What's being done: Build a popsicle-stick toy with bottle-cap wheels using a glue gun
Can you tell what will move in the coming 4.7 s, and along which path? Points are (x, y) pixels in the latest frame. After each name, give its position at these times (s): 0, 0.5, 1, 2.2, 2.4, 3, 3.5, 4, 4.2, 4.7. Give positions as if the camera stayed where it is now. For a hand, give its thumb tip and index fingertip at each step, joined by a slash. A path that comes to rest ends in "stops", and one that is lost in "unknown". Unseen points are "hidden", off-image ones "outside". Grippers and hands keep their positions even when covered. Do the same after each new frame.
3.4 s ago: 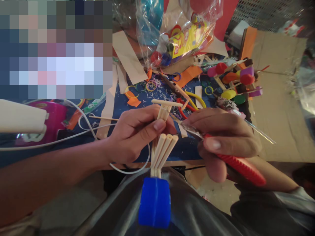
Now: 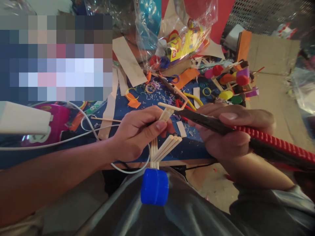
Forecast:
wooden stick toy with bottle-cap wheels: (156, 154) (159, 154) (159, 154) (174, 151) (173, 151) (173, 152) (173, 151) (172, 152) (171, 150) (165, 129)
red utility knife: hidden hidden hidden (215, 152) (209, 149) (212, 151) (210, 152) (201, 155) (214, 149) (182, 90)
left hand: (171, 129)/(173, 134) (174, 124)/(173, 135) (178, 130)/(175, 136) (181, 138)/(176, 136) (181, 140)/(173, 137) (179, 135)/(177, 136) (179, 136)/(169, 140) (177, 134)/(175, 137) (176, 130)/(177, 130) (167, 106)/(168, 107)

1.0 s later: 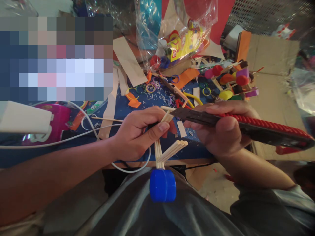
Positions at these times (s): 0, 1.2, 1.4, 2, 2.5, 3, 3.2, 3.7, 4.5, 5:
wooden stick toy with bottle-cap wheels: (159, 153) (174, 150) (173, 150) (173, 151) (172, 150) (172, 151) (171, 150) (164, 128) (169, 126) (173, 122)
red utility knife: hidden (214, 150) (209, 148) (212, 150) (209, 151) (200, 154) (214, 147) (182, 90) (167, 104) (167, 104)
left hand: (178, 129)/(174, 135) (180, 138)/(176, 135) (181, 139)/(173, 137) (179, 134)/(177, 135) (179, 135)/(169, 139) (177, 133)/(175, 136) (175, 129)/(177, 129) (167, 106)/(168, 106) (175, 112)/(171, 108) (175, 119)/(171, 107)

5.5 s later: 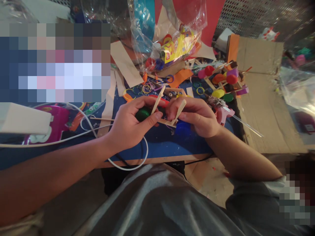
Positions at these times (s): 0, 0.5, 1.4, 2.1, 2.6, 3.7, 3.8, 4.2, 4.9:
wooden stick toy with bottle-cap wheels: (166, 122) (171, 139) (174, 142) (173, 141) (173, 140) (173, 138) (174, 138) (174, 139) (173, 140)
left hand: (168, 113)/(167, 105) (176, 131)/(171, 121) (184, 137)/(172, 129) (183, 136)/(171, 131) (180, 131)/(173, 128) (182, 128)/(170, 129) (182, 127)/(170, 128) (182, 129)/(173, 127) (183, 130)/(176, 127)
right hand: (176, 117)/(172, 121) (175, 110)/(180, 106) (170, 116)/(172, 115) (167, 119)/(171, 110) (166, 118)/(169, 113) (165, 119)/(169, 116) (165, 119)/(169, 114) (166, 119)/(171, 112) (168, 114)/(170, 114)

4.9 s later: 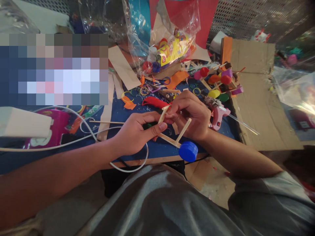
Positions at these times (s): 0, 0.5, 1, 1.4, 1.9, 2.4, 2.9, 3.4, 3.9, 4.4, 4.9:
left hand: (179, 130)/(173, 127) (177, 131)/(172, 129) (176, 132)/(172, 128) (176, 131)/(169, 130) (178, 134)/(170, 133) (177, 133)/(167, 134) (177, 133)/(169, 132) stops
right hand: (165, 115)/(167, 115) (166, 117)/(168, 114) (166, 117)/(168, 114) (164, 120)/(168, 117) (169, 116)/(170, 117) (167, 114)/(170, 116) (167, 119)/(169, 119) (164, 120)/(169, 117) (165, 120)/(169, 120) (165, 123)/(168, 123) (166, 125)/(169, 124)

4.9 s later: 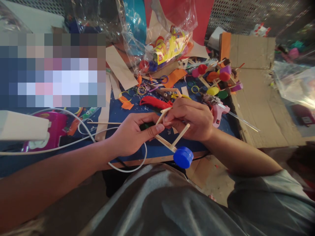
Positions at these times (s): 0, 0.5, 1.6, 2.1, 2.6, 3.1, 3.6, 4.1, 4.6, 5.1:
wooden stick toy with bottle-cap wheels: (166, 143) (167, 140) (167, 140) (168, 140) (168, 137) stops
left hand: (175, 134)/(167, 131) (173, 130)/(165, 128) (172, 130)/(164, 128) (173, 130)/(163, 129) (164, 123)/(163, 128) (163, 119)/(161, 126) (164, 122)/(161, 129) (161, 122)/(162, 127) (162, 122)/(162, 127) (163, 120)/(159, 129)
right hand: (163, 124)/(166, 124) (160, 125)/(166, 116) (162, 124)/(161, 121) (162, 126)/(162, 122) (161, 123)/(157, 115) (160, 120)/(158, 116) (160, 124)/(158, 119) (160, 126)/(158, 112) (160, 123)/(158, 117) (162, 127)/(159, 121)

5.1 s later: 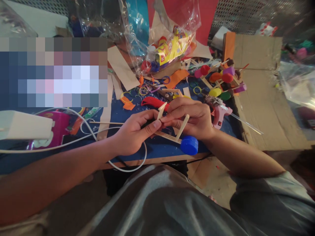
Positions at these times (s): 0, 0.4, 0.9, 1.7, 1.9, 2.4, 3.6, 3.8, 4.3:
left hand: (164, 122)/(159, 130) (165, 127)/(162, 131) (165, 124)/(161, 123) (164, 122)/(158, 122) (164, 122)/(157, 122) (166, 125)/(160, 122) (165, 125)/(160, 120) (164, 124)/(160, 118) (162, 122)/(158, 120)
right hand: (162, 129)/(159, 123) (163, 130)/(161, 122) (161, 125)/(158, 118) (161, 127)/(159, 121) (162, 129)/(159, 122) (160, 126)/(159, 116) (161, 126)/(159, 113) (160, 129)/(157, 115) (162, 124)/(157, 121)

